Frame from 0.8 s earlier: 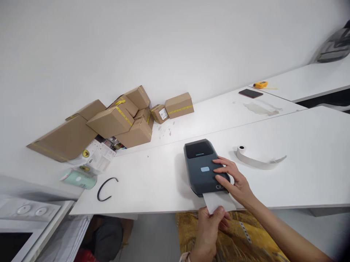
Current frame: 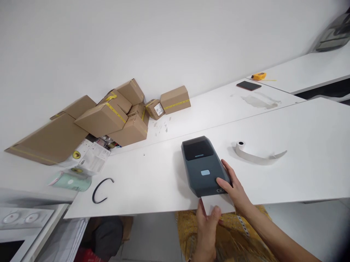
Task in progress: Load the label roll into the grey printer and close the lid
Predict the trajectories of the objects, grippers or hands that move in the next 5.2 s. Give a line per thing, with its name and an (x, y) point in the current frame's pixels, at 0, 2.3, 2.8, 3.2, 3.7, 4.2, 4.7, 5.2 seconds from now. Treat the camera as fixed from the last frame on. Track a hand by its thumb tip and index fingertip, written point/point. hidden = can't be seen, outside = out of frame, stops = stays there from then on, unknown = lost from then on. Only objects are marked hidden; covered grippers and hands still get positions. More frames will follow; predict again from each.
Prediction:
grey label printer: (204, 168) (205, 169) (203, 167) (204, 168) (205, 168) (205, 165) (205, 162) (201, 156)
left hand: (216, 204)/(214, 200) (196, 205)/(205, 237) (194, 189)/(184, 175) unknown
right hand: (217, 175)/(222, 161) (221, 185)/(216, 171) (205, 191)/(203, 173) (211, 187)/(209, 171) (221, 184)/(225, 162) (223, 180)/(222, 158) (198, 117)/(193, 113) (188, 100)/(188, 103)

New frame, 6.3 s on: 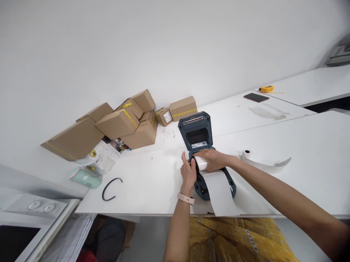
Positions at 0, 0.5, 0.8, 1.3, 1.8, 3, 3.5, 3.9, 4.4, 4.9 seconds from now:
wide white label roll: (203, 162) (203, 163) (219, 158) (235, 157) (226, 154) (228, 151) stops
small white label roll: (247, 155) (247, 155) hidden hidden hidden (244, 152) (244, 151) (260, 167) (209, 164) (203, 163)
right hand: (208, 169)/(193, 156) (207, 172)/(194, 160) (227, 169)/(209, 153) (242, 163)/(230, 150) (232, 160)/(222, 148) (263, 154)/(266, 161) (244, 159)/(249, 163) (263, 171)/(255, 159) (212, 169)/(205, 164) (208, 166)/(206, 164)

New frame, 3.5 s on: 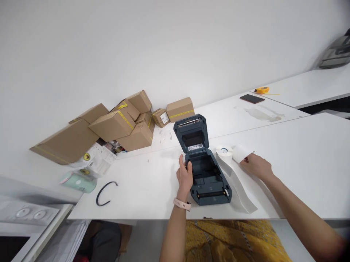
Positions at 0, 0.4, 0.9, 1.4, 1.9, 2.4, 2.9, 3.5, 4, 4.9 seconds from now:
grey label printer: (202, 162) (203, 162) (203, 162) (202, 162) (203, 161) (203, 161) (201, 161) (203, 163) (206, 173) (203, 173)
small white label roll: (240, 154) (255, 172) (205, 169) (200, 167) (200, 166) (204, 171) (201, 171) (202, 171) hidden hidden
left hand: (189, 162)/(182, 155) (189, 162)/(183, 155) (189, 163)/(182, 156) (188, 164)/(182, 155) (190, 167)/(182, 156) (192, 163)/(184, 157) (193, 162)/(187, 158) (182, 119)/(181, 116) (200, 190)/(200, 179) (198, 175)/(194, 164)
right hand: (240, 162)/(244, 166) (259, 177)/(250, 163) (207, 174)/(201, 168) (204, 170)/(202, 168) (198, 169)/(198, 165) (212, 172)/(199, 172) (212, 198)/(202, 195) (224, 212)/(209, 203) (228, 216)/(212, 208) (214, 193)/(208, 191)

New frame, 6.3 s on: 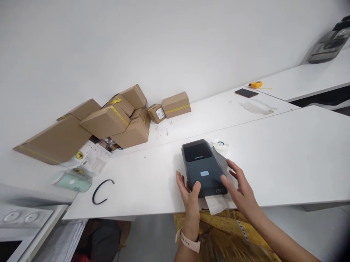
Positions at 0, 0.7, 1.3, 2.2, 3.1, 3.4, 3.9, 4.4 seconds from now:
grey label printer: (203, 170) (204, 169) (203, 170) (203, 170) (203, 168) (203, 166) (200, 157) (200, 157)
left hand: (195, 180)/(179, 173) (196, 182)/(186, 172) (204, 205)/(218, 215) (228, 223)/(228, 237) (188, 187)/(182, 174) (175, 167)/(177, 159) unknown
right hand: (223, 177)/(226, 162) (214, 169)/(216, 161) (220, 181)/(210, 172) (214, 185)/(205, 176) (214, 187)/(212, 169) (200, 154)/(200, 137) (191, 102)/(192, 113) (197, 142)/(197, 146)

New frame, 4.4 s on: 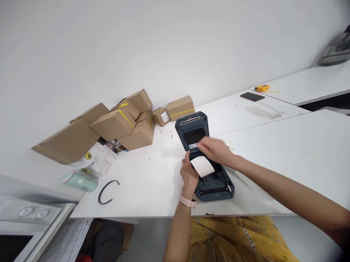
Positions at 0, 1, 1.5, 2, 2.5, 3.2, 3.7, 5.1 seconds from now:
wide white label roll: (225, 151) (225, 151) (225, 151) (225, 151) (227, 149) (202, 162) stops
small white label roll: (202, 164) (232, 157) (246, 154) stops

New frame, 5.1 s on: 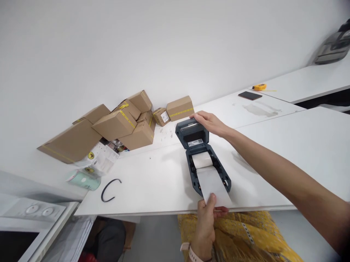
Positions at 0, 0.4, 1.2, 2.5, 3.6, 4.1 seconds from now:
grey label printer: (204, 160) (206, 167) stops
left hand: (214, 193)/(214, 199) (215, 195)/(216, 201) (192, 190)/(198, 202) (207, 202)/(216, 214) (189, 196)/(193, 205) (194, 182)/(186, 172)
right hand: (194, 117)/(190, 121) (219, 179)/(211, 166) (219, 178)/(220, 171) (229, 185)/(216, 174) (212, 183)/(205, 174) (216, 185)/(212, 170)

